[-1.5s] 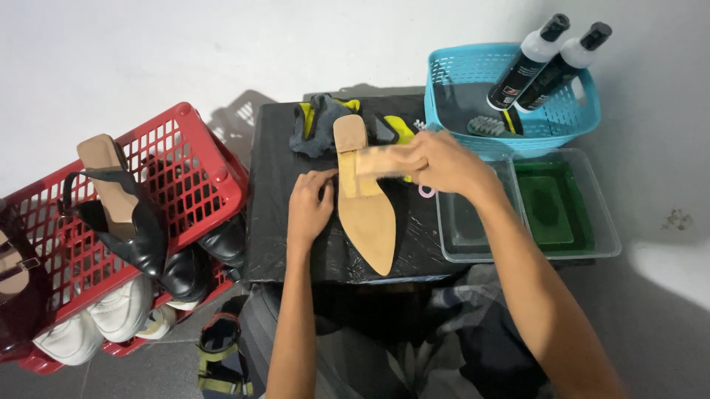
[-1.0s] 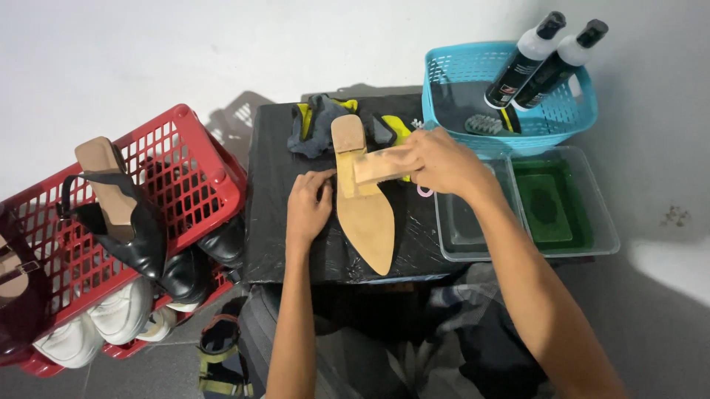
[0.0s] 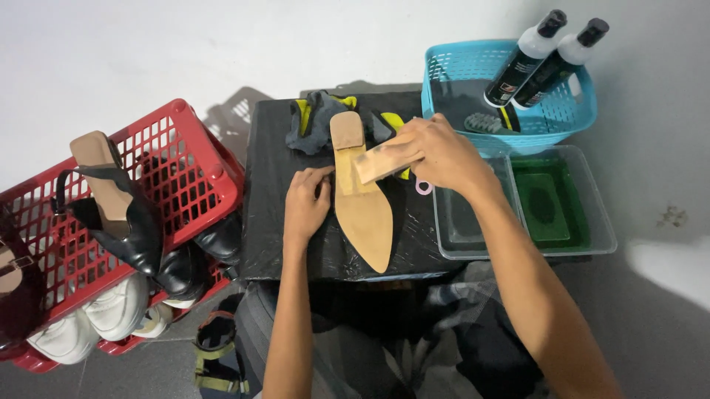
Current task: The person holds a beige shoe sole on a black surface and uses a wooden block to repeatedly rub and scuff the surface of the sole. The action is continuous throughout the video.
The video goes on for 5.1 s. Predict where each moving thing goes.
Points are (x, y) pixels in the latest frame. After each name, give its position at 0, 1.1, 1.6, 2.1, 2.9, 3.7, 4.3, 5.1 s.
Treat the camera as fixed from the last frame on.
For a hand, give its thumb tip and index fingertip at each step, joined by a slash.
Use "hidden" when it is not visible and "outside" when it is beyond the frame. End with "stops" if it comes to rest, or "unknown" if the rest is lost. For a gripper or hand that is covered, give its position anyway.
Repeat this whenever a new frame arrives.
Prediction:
right hand: (402, 158)/(399, 132) (408, 156)/(403, 134) (410, 166)/(400, 140) (413, 166)/(401, 144) (413, 164)/(400, 140) (403, 180)/(398, 142) (405, 174)/(404, 155) (399, 174)/(390, 153)

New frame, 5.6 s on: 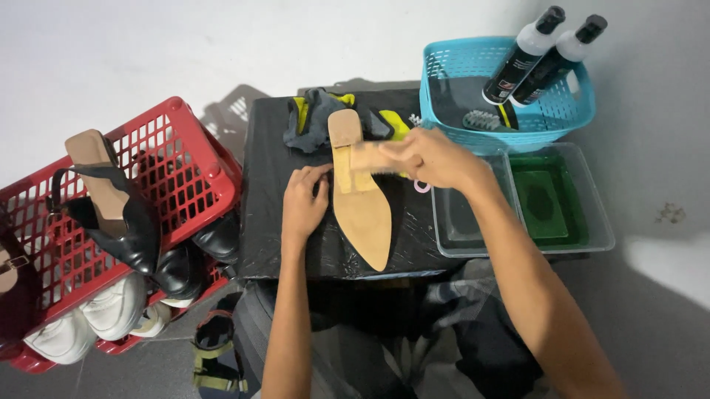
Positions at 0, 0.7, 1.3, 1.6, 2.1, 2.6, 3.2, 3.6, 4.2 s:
wooden block brush: (383, 157) (379, 154) (376, 153) (374, 155) (368, 165) (361, 174) (358, 165) (358, 159) (364, 164)
right hand: (401, 175)/(388, 165) (392, 178)/(386, 147) (390, 176)/(382, 154) (386, 178)/(382, 151) (388, 183)/(366, 158) (381, 184)/(356, 164) (370, 178)/(355, 155) (371, 177)/(360, 151) (377, 185)/(367, 151)

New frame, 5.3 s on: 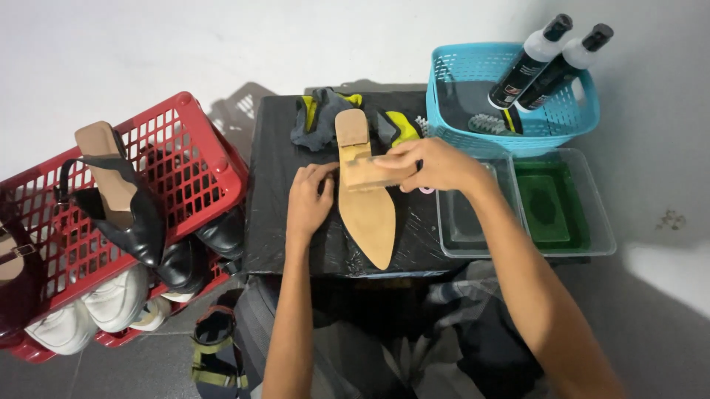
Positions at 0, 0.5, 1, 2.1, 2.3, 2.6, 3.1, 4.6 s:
wooden block brush: (377, 172) (389, 152) (384, 172) (390, 156) (390, 157) (390, 163) (382, 163) (374, 164)
right hand: (397, 189)/(381, 164) (402, 173)/(399, 150) (394, 191)/(396, 153) (398, 181)/(389, 147) (400, 183)/(388, 150) (402, 182)/(389, 151) (389, 181)/(387, 140) (388, 192)/(377, 161)

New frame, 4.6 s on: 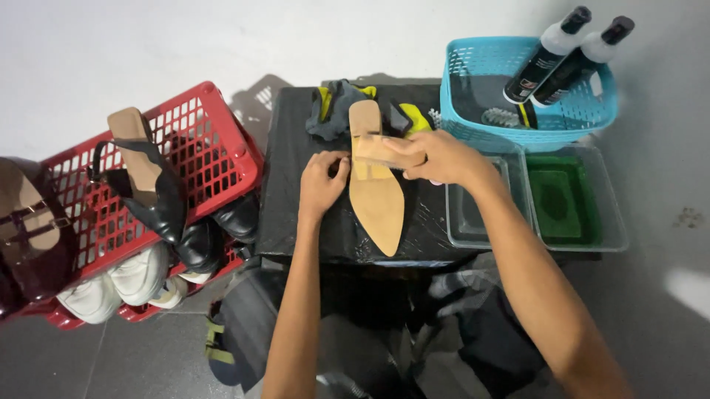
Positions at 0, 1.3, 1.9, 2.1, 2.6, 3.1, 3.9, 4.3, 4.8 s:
wooden block brush: (387, 152) (384, 152) (393, 151) (388, 144) (395, 147) (392, 143) (398, 140) stops
right hand: (399, 178)/(390, 149) (397, 178)/(380, 146) (405, 174)/(391, 149) (399, 169)/(392, 138) (405, 169)/(402, 140) (402, 166)/(398, 135) (410, 165)/(403, 130) (409, 165)/(405, 134) (414, 161)/(408, 135)

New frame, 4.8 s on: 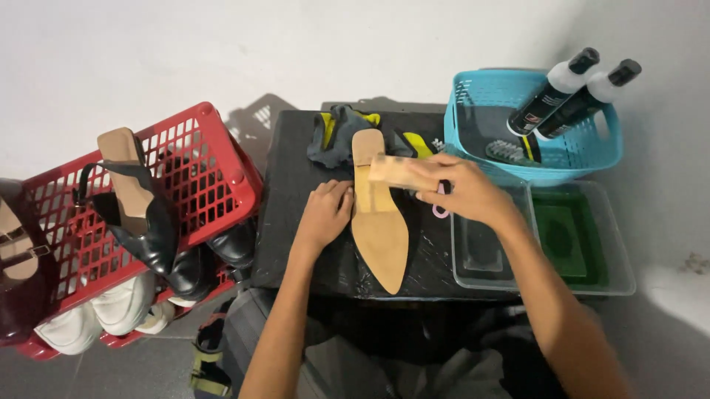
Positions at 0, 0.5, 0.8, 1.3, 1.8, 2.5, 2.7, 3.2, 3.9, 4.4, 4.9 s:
wooden block brush: (404, 173) (407, 177) (407, 182) (406, 190) (409, 173) (406, 177) (407, 175) (404, 181) (405, 179) (404, 175) (404, 182)
right hand: (419, 199)/(412, 171) (420, 201)/(415, 181) (420, 204)/(410, 177) (419, 209)/(409, 188) (419, 196)/(413, 177) (415, 200)/(410, 178) (414, 199)/(413, 174) (414, 206)/(412, 180) (416, 205)/(414, 181) (419, 200)/(416, 182) (419, 207)/(418, 189)

